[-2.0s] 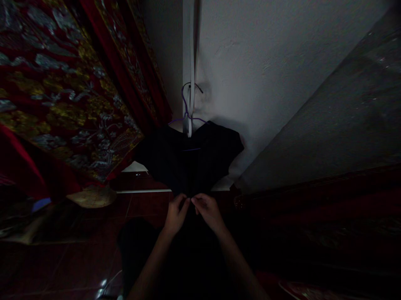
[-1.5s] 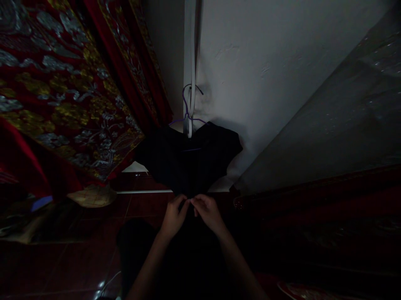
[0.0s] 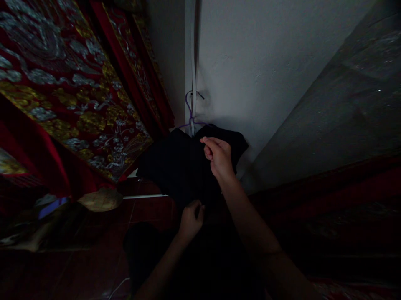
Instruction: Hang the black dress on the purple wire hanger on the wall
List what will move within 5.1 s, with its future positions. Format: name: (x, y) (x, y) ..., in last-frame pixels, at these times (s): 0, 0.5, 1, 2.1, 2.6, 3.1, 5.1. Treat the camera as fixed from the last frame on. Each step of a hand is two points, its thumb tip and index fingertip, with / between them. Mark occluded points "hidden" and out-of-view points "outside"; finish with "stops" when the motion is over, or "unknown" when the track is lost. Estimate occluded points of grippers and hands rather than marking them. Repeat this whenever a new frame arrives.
black dress: (188, 173) (194, 179) (192, 180) (202, 204) (211, 212) (187, 189) (206, 176)
left hand: (203, 206)/(203, 213) (197, 149)/(200, 142) (189, 143)/(187, 149) (193, 179)/(195, 184) (202, 205)/(207, 200) (161, 190)/(160, 189) (162, 138)/(163, 137)
right hand: (203, 139)/(201, 143) (203, 148)/(204, 153) (189, 146)/(192, 151) (201, 201)/(198, 194) (211, 205)/(211, 199) (201, 153)/(198, 149) (239, 138)/(229, 141)

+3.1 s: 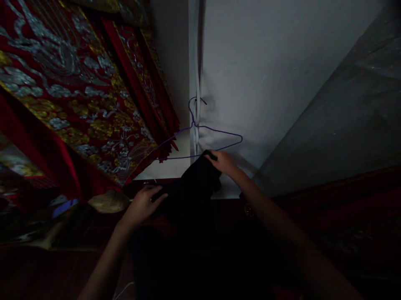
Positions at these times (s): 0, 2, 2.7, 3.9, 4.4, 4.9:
black dress: (191, 193) (211, 182) (183, 193) (192, 174) (193, 179) (188, 183)
purple wire hanger: (195, 139) (195, 139) (163, 164) (204, 133) stops
left hand: (166, 194)/(165, 193) (167, 143)/(168, 141) (180, 150)/(184, 154) (166, 173)/(167, 169) (171, 193)/(171, 192) unknown
right hand: (206, 157)/(203, 154) (245, 142)/(234, 145) (215, 201)/(204, 181) (231, 153)/(236, 124) (217, 174)/(215, 184) (202, 203)/(205, 213)

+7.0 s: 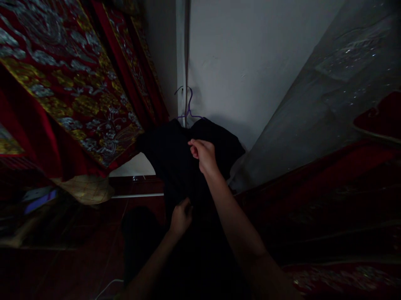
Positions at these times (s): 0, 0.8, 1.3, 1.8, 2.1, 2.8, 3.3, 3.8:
black dress: (185, 167) (186, 171) (183, 171) (182, 166) (188, 167) (205, 202) (188, 181) (194, 180)
left hand: (191, 207)/(194, 207) (190, 140)/(190, 140) (189, 135)/(187, 137) (128, 157)/(130, 167) (160, 175)/(159, 177) (193, 197)/(194, 198) (161, 174)/(160, 181) (158, 164)/(150, 169)
right hand: (190, 141)/(188, 146) (194, 140)/(196, 148) (191, 153)/(192, 157) (195, 177)/(195, 183) (185, 185)/(186, 180) (205, 173)/(196, 168) (201, 141)/(203, 148) (211, 145)/(217, 152)

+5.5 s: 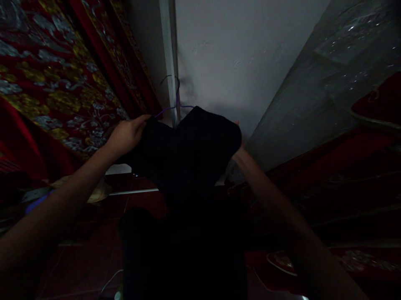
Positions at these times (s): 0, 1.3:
black dress: (187, 163) (158, 196)
purple wire hanger: (177, 109) (125, 171)
left hand: (146, 126)/(152, 117) (147, 190)/(154, 183)

